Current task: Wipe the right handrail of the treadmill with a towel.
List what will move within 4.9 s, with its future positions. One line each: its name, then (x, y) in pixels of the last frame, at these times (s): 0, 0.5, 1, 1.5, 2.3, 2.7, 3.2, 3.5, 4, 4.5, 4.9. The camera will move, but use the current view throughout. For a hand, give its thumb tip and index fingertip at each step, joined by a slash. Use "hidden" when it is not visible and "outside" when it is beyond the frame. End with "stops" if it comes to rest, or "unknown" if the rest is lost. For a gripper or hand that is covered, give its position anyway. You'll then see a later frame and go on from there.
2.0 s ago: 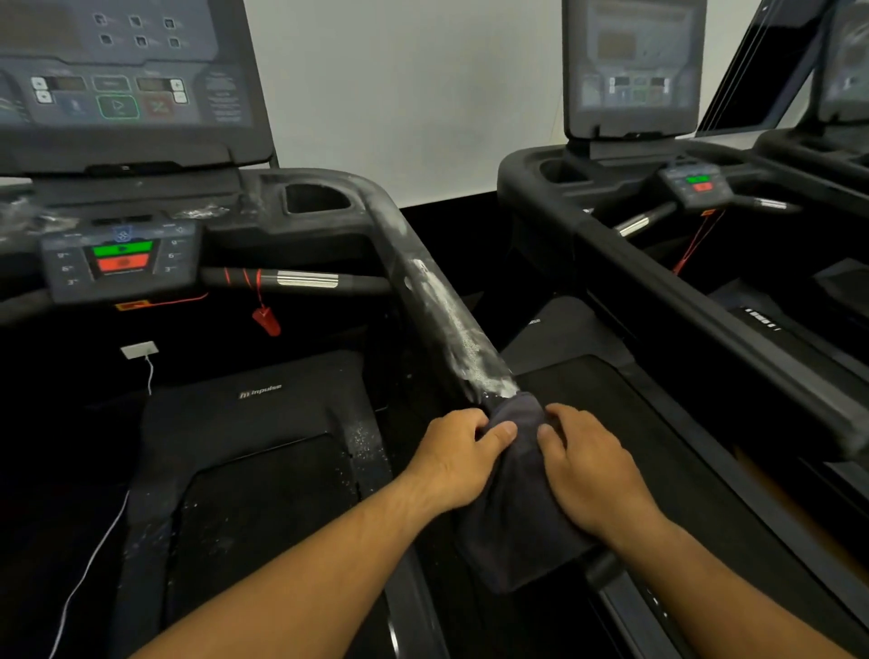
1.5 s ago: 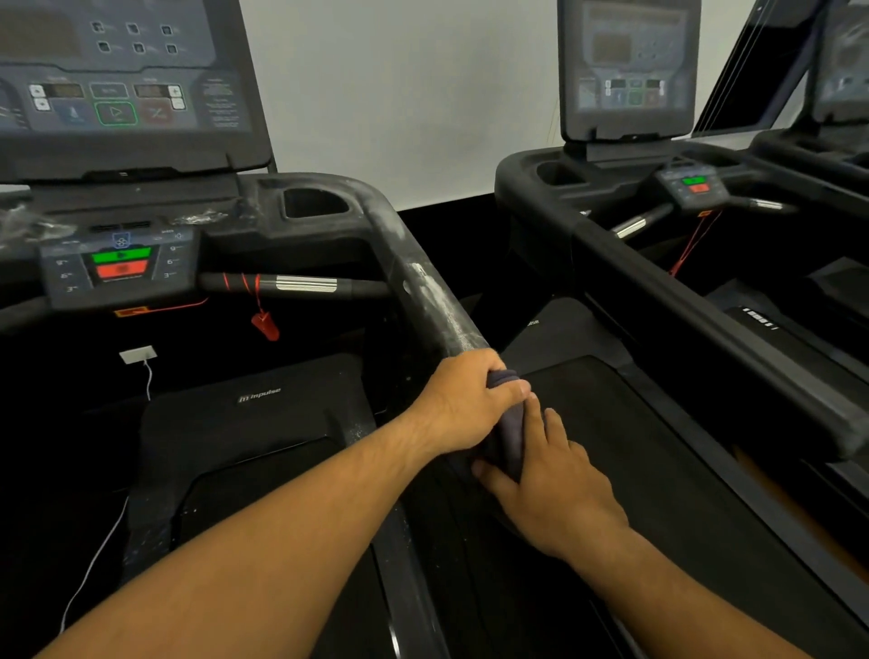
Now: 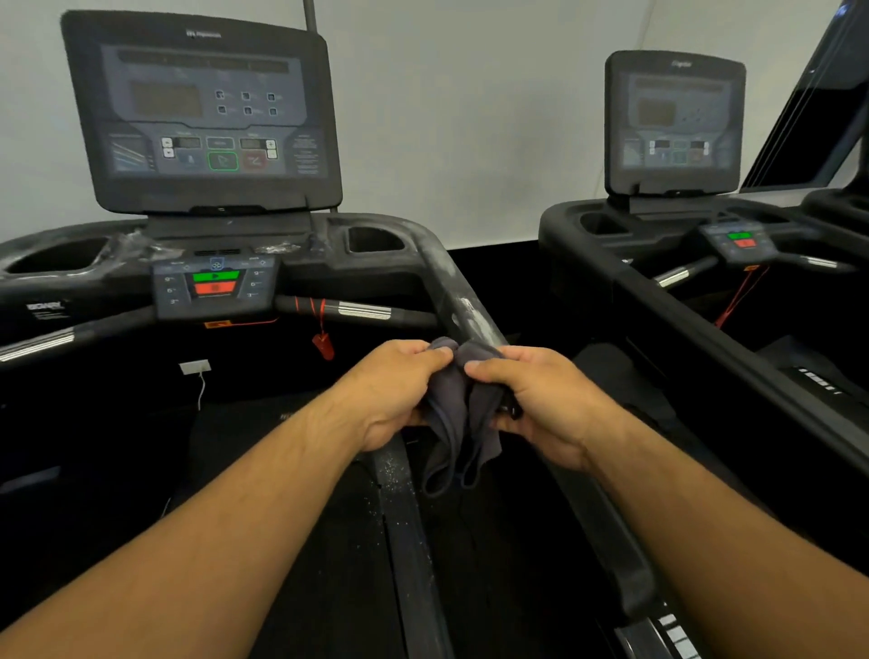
dark gray towel: (459, 412) (424, 458) (416, 448) (447, 405) (545, 463) (549, 456) (515, 388) (522, 405) (510, 392) (476, 322) (464, 307)
left hand: (451, 352)/(465, 366) (380, 376)/(379, 396) (413, 339)/(438, 391) (452, 342)/(469, 357) (460, 380)/(465, 391) (451, 375)/(456, 387) (436, 369)/(445, 385) (449, 376)/(456, 397) (447, 339)/(446, 347) (423, 310)/(419, 308) (415, 298)/(413, 300)
right hand: (465, 371)/(450, 366) (463, 369)/(471, 380) (400, 439)/(380, 391) (505, 398)/(499, 381) (513, 478)/(563, 413) (526, 474)/(549, 414) (495, 390)/(514, 349) (509, 421)/(521, 372) (495, 403)/(506, 354) (463, 336)/(479, 299) (452, 328)/(467, 289)

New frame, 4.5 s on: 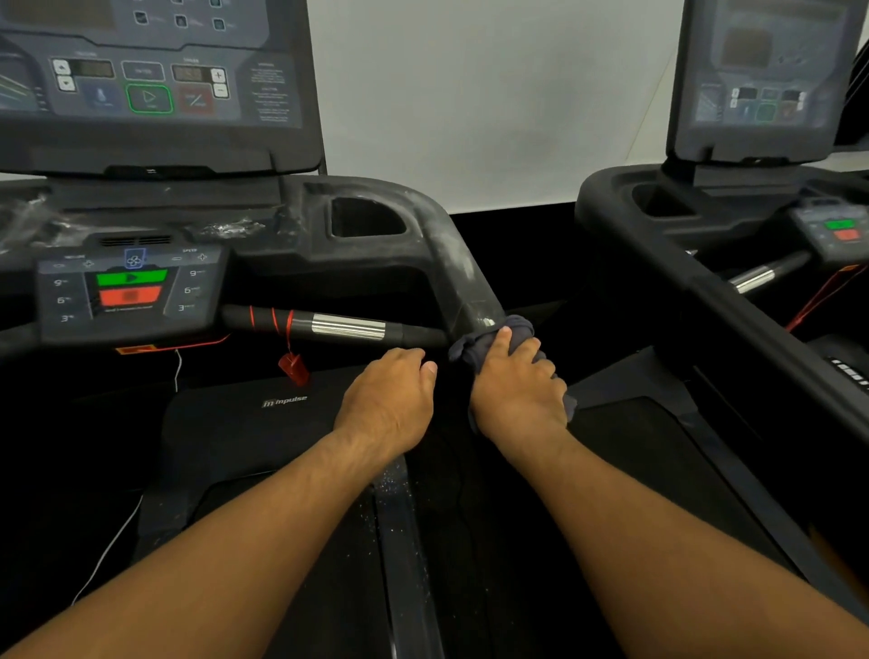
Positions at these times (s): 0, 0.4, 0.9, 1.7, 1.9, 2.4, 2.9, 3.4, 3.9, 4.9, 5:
dark gray towel: (505, 360) (489, 336) (487, 325) (494, 318) (485, 301) (480, 316) (479, 324) (396, 322) (396, 330) (321, 320) (297, 319)
left hand: (432, 354)/(424, 343) (420, 330)/(416, 327) (404, 316)/(396, 320) (396, 319)/(382, 307) (400, 315)/(388, 305) (406, 327)/(399, 314) (394, 349)/(383, 326) (366, 339)/(360, 323) (365, 341)/(358, 321) (237, 315)/(253, 261) (236, 304)/(256, 249)
right hand: (486, 380)/(512, 326) (471, 367)/(493, 309) (471, 327)/(504, 297) (502, 318)/(515, 338) (490, 301)/(501, 307) (454, 316)/(499, 288) (462, 339)/(488, 296) (388, 349)/(396, 315) (393, 362)/(387, 321) (306, 333)/(315, 302) (278, 347)/(284, 302)

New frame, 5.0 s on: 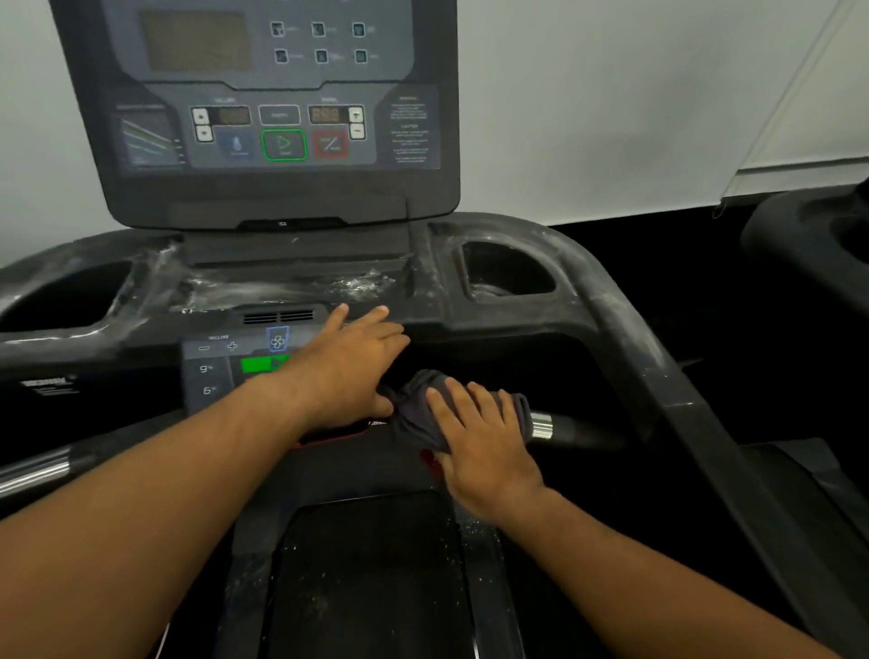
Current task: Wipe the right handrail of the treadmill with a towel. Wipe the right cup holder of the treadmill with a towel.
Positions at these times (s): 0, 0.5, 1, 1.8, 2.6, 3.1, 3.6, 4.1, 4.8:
dark gray towel: (451, 410) (418, 409) (445, 409) (542, 408) (685, 420) (628, 336) (638, 352) (593, 293) (597, 294)
left hand: (394, 402)/(411, 330) (370, 346)/(406, 314) (402, 342)/(423, 320) (501, 427)/(495, 407) (572, 375)/(554, 354) (566, 319)/(549, 315) (556, 305)/(542, 296) (538, 297)/(524, 305) (525, 297)/(520, 313)
right hand: (432, 447)/(434, 388) (390, 442)/(388, 390) (416, 428)/(405, 390) (541, 415)/(535, 407) (671, 451)/(677, 389) (607, 358)/(617, 309) (625, 370)/(630, 330) (584, 306)/(592, 275) (589, 310)/(595, 280)

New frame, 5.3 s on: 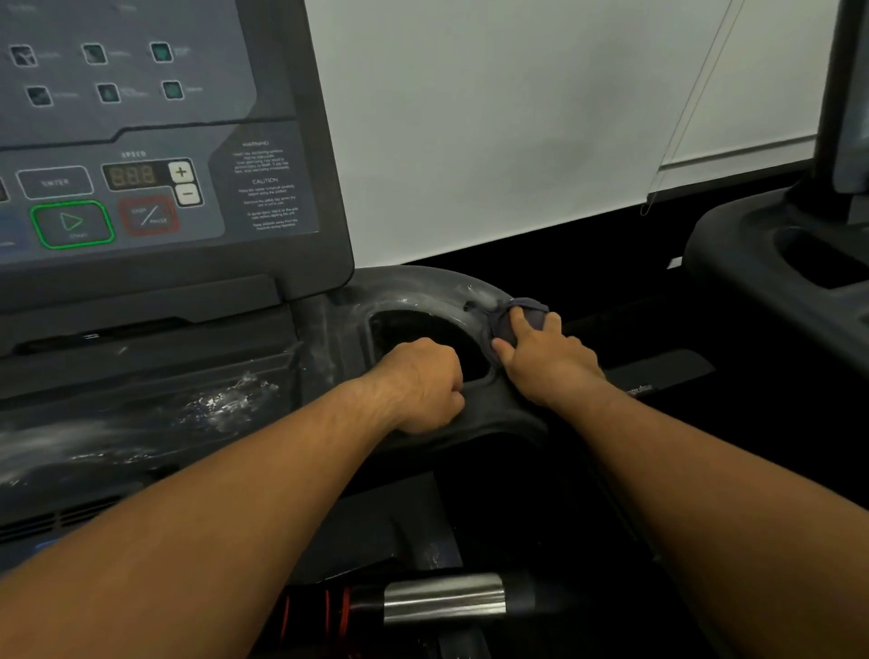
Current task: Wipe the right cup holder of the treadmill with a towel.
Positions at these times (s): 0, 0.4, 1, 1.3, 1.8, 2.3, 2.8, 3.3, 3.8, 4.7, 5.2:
dark gray towel: (516, 326) (475, 292) (472, 297) (431, 278) (451, 288) (394, 279) (372, 316) (368, 338) (374, 410) (407, 333) (463, 343)
left hand: (452, 392)/(444, 414) (459, 383)/(455, 394) (419, 367)/(436, 366) (387, 360)/(375, 359) (384, 343)/(376, 358) (351, 331)/(348, 352) (315, 318)/(315, 340) (273, 325)/(276, 339) (289, 320)/(296, 335) (294, 350)/(297, 364) (365, 330)/(366, 339)
right hand: (496, 336)/(518, 304) (466, 306)/(478, 276) (465, 312)/(463, 279) (412, 291)/(423, 261) (449, 302)/(441, 273) (335, 303)/(326, 283) (343, 352)/(317, 334) (308, 360)/(298, 328) (341, 444)/(304, 415) (399, 309)/(410, 305) (458, 303)/(461, 300)

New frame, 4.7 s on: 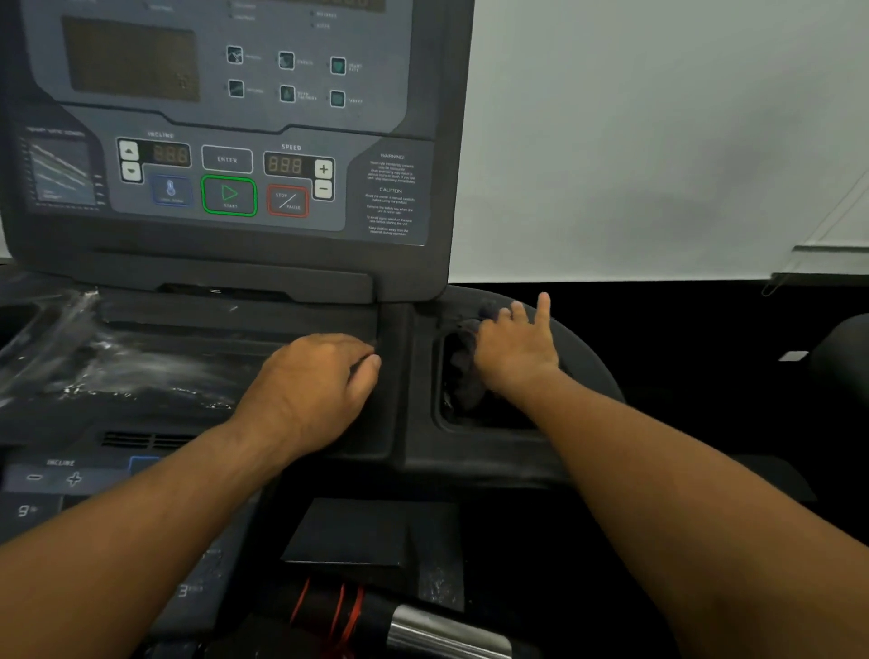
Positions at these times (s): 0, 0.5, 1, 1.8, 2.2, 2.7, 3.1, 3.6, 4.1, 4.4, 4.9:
dark gray towel: (478, 360) (533, 389) (455, 382) (453, 394) (454, 390) (456, 384) (457, 380) (459, 391) (460, 401) (458, 394) (468, 402)
left hand: (374, 353)/(372, 365) (442, 351)/(440, 359) (429, 367)/(436, 376) (433, 359)/(446, 359) (437, 356)/(444, 350) (437, 361)/(443, 347) (437, 366)/(443, 346) (436, 360)/(442, 352) (438, 359)/(444, 347) stops
right hand: (477, 335)/(488, 334) (540, 348)/(543, 346) (455, 388)/(442, 380) (461, 409)/(463, 412) (461, 393)/(463, 393) (471, 411)/(473, 419) (453, 416)/(449, 407) (495, 401)/(490, 399) (477, 414)/(452, 415) (468, 399)/(461, 393) (485, 401)/(467, 413)

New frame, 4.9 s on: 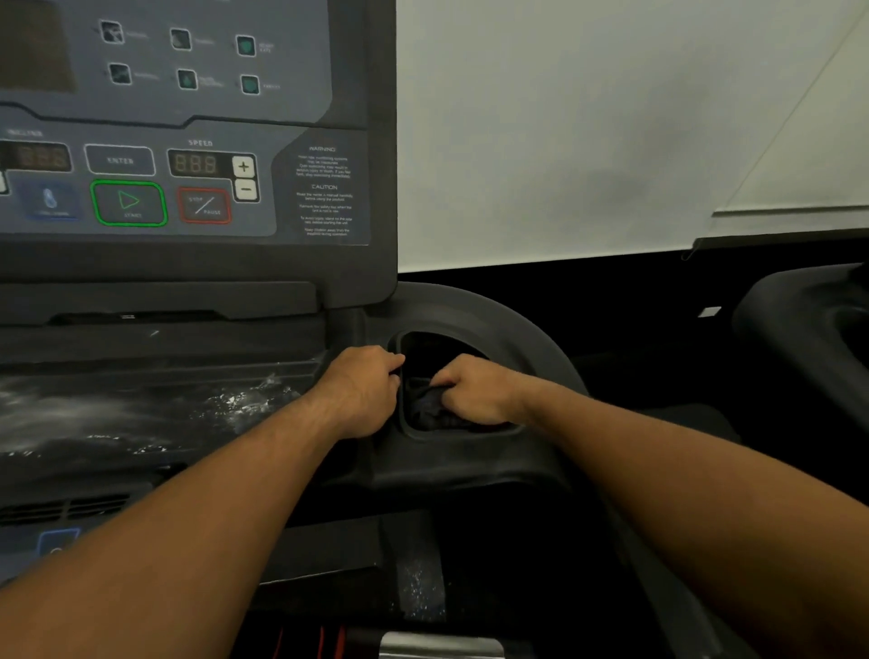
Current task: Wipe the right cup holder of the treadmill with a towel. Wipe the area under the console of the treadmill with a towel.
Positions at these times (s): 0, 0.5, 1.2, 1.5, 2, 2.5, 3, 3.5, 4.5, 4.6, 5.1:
dark gray towel: (432, 405) (526, 470) (531, 456) (534, 444) (462, 452) (477, 454) (338, 418) (330, 459) (272, 450) (294, 434) (313, 378)
left hand: (393, 369)/(398, 347) (392, 383)/(405, 365) (398, 382)/(406, 363) (407, 393)/(410, 386) (403, 389)/(399, 379) (352, 356)/(348, 333) (249, 338)/(258, 316) (170, 345)/(203, 328) (146, 339)/(180, 322) (138, 343)/(173, 324) (156, 355)/(188, 339)
right hand: (449, 401)/(432, 416) (543, 507)/(519, 444) (536, 474)/(523, 437) (530, 476)/(532, 403) (451, 497)/(447, 439) (502, 496)/(454, 431) (310, 430)/(319, 377) (326, 451)/(321, 388) (259, 451)/(258, 412) (297, 431)/(298, 379) (312, 381)/(332, 342)

